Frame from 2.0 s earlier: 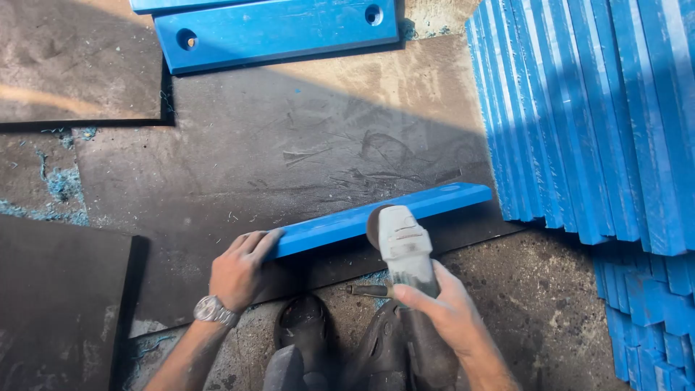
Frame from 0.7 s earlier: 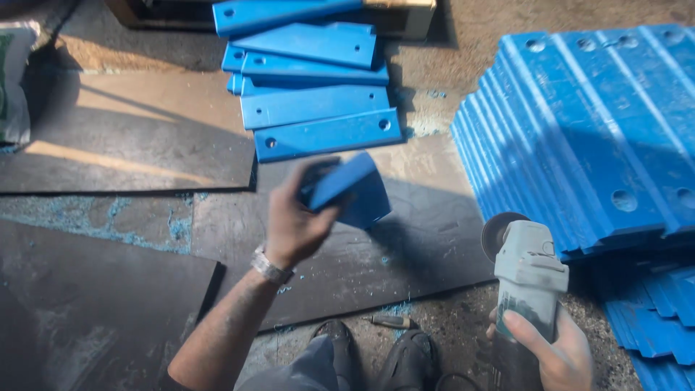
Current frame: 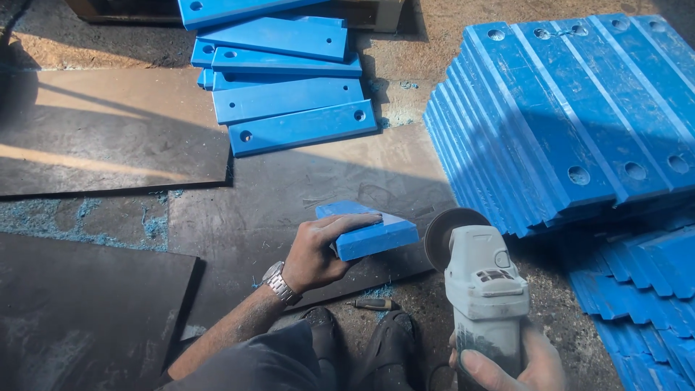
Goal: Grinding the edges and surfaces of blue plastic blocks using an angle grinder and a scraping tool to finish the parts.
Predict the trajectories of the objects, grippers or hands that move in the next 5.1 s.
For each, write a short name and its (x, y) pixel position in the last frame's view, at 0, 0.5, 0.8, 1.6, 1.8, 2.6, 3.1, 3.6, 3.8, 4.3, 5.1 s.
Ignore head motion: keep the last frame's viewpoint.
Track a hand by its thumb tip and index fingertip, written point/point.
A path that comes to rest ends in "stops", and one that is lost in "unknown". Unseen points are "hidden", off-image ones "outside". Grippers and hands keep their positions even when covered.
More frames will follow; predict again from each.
blue plastic block with two holes: (367, 226) (361, 228) (356, 220) (370, 232) (377, 234) (384, 238) (351, 246) (336, 255) (329, 255) (304, 249) (296, 243)
grey and green angle grinder: (485, 307) (464, 306) (423, 319) (506, 328) (530, 341) (528, 360) (494, 390) outside (437, 370) (403, 344) (390, 336)
left hand: (362, 252)/(374, 218) (366, 256)/(378, 225) (374, 267)/(383, 229) (377, 270)/(388, 232) (385, 271)/(395, 234) (397, 289)/(414, 247) (348, 307)/(366, 270) (330, 338)/(346, 288) (317, 348)/(334, 292) (287, 302)/(280, 277) (279, 298)/(272, 270)
right hand: (471, 354)/(481, 313) (448, 352)/(468, 306) (410, 378)/(426, 305) (478, 374)/(492, 325) (508, 376)/(516, 328) outside/(512, 363) outside/(524, 371) outside (473, 390)/(451, 376) (418, 383)/(403, 351) (406, 364)/(384, 345)

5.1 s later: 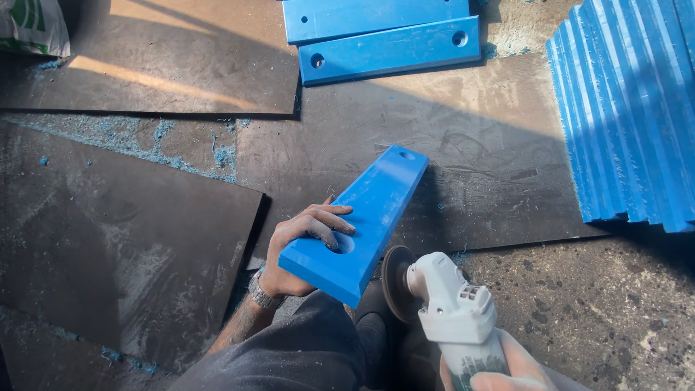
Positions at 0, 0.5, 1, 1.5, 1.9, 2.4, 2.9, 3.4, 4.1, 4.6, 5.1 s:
blue plastic block with two holes: (363, 217) (344, 210) (330, 205) (327, 205) (319, 199) (314, 197) (276, 162) (264, 170) (252, 168) (271, 192) (355, 228)
grey and green angle grinder: (460, 328) (432, 282) (374, 284) (432, 222) (375, 229) (434, 207) (504, 213) (515, 218) (522, 213) (526, 206) (512, 199)
left hand: (340, 280)/(333, 248) (309, 266)/(303, 236) (285, 269)/(284, 236) (277, 272)/(277, 241) (244, 270)/(259, 229) (251, 256)/(248, 225) (229, 200)/(224, 191) (168, 211)/(189, 197) (175, 195)/(180, 183) (179, 216)/(189, 207) (279, 242)/(280, 255)
right hand: (481, 371)/(450, 331) (442, 318)/(412, 305) (425, 325)/(385, 295) (444, 253)/(421, 251) (413, 297)/(383, 269) (444, 231)/(426, 235) (501, 255)/(517, 223) (507, 261)/(547, 221) (507, 252)/(537, 222) (479, 257)/(497, 243) (426, 281)/(430, 268)

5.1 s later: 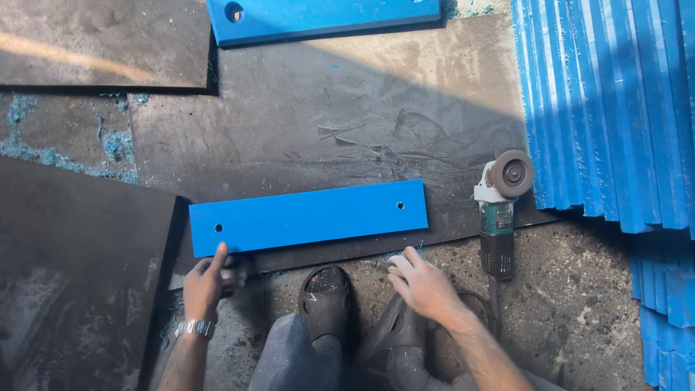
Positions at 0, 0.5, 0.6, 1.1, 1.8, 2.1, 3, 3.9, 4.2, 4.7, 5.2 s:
blue plastic block with two holes: (309, 218) (302, 220) (306, 217) (305, 220) (306, 220) (303, 218) (303, 212) (262, 207) (279, 206) stops
small dark-handled scraping tool: (395, 268) (411, 203) (409, 201) (406, 201) (409, 213) (417, 216) (440, 226) (435, 235) (401, 204) hidden hidden
left hand: (222, 248)/(226, 260) (325, 247)/(316, 184) (326, 246)/(318, 183) (329, 247)/(319, 185) (328, 247)/(321, 185) (328, 248)/(321, 186) (307, 242)/(307, 188) (310, 230)/(309, 170) (333, 233)/(330, 173) stops
right hand: (392, 276)/(394, 261) (413, 210)/(419, 202) (414, 209)/(420, 203) (413, 209)/(418, 204) (410, 218)/(425, 222) (388, 204)/(394, 203) (447, 232)/(444, 231) (432, 239)/(435, 225) (400, 213)/(398, 199) (383, 207)/(386, 206) (383, 186)/(388, 183)

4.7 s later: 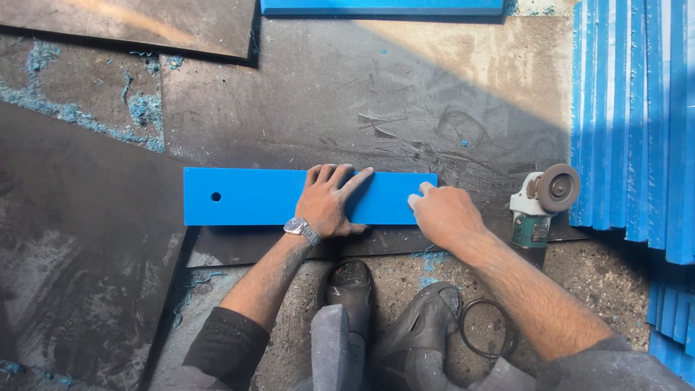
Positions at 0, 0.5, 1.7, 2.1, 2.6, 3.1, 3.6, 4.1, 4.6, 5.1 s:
blue plastic block with two holes: (312, 198) (313, 199) (320, 213) (342, 215) (351, 217) (347, 215) (348, 215) (348, 215) (348, 215) (348, 160)
small dark-handled scraping tool: hidden hidden (455, 279) (452, 272) (459, 267) (455, 267) (455, 263) (453, 265) (454, 265) (448, 253)
left hand: (361, 231)/(370, 167) (363, 232)/(371, 167) (321, 230)/(344, 195) (355, 238)/(359, 181) (363, 243)/(358, 185) (360, 241)/(354, 183) (349, 223)/(354, 184) (345, 204)/(363, 183) (358, 215)/(371, 187) (328, 196)/(365, 137)
right hand: (420, 209)/(422, 208) (422, 188)/(426, 185) (460, 259)/(448, 270) (449, 262)/(443, 276) (456, 257)/(449, 272) (452, 253)/(446, 268) (452, 252)/(447, 267) (450, 254)/(446, 268) (450, 254)/(446, 269) (443, 246)/(436, 261)

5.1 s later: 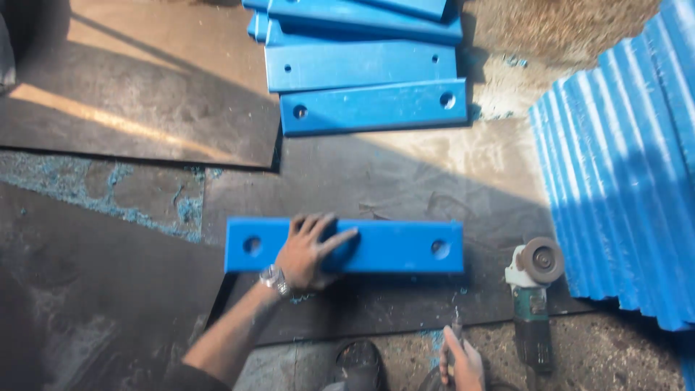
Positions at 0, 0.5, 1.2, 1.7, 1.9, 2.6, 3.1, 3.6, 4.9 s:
blue plastic block with two holes: (345, 247) outside stops
small dark-handled scraping tool: (455, 339) (454, 327) (410, 359) outside outside outside outside outside outside
left hand: (330, 278)/(356, 227) (413, 218)/(411, 191) (425, 384)/(423, 328) outside outside outside outside/(397, 350) (362, 347)/(384, 317) outside/(386, 362)
right hand: (448, 331)/(445, 349) (443, 318)/(441, 337) (414, 368)/(418, 358) outside outside outside outside outside outside

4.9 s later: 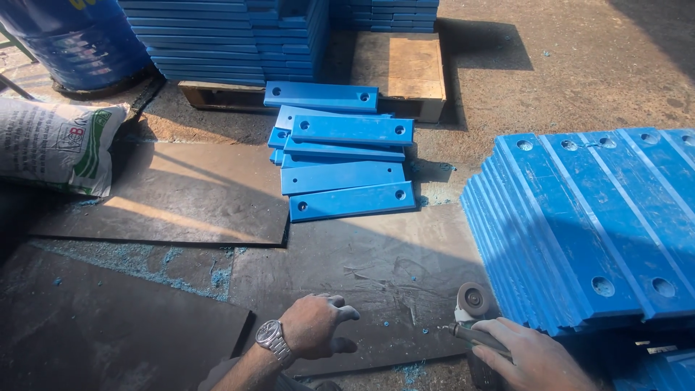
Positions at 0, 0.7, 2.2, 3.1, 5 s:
left hand: (353, 353)/(354, 319) (347, 353)/(348, 319) (373, 345)/(389, 327) (370, 322)/(387, 321) unknown
right hand: (476, 350)/(476, 331) (485, 358)/(486, 334) outside (556, 275)/(600, 251) (561, 271)/(616, 240)

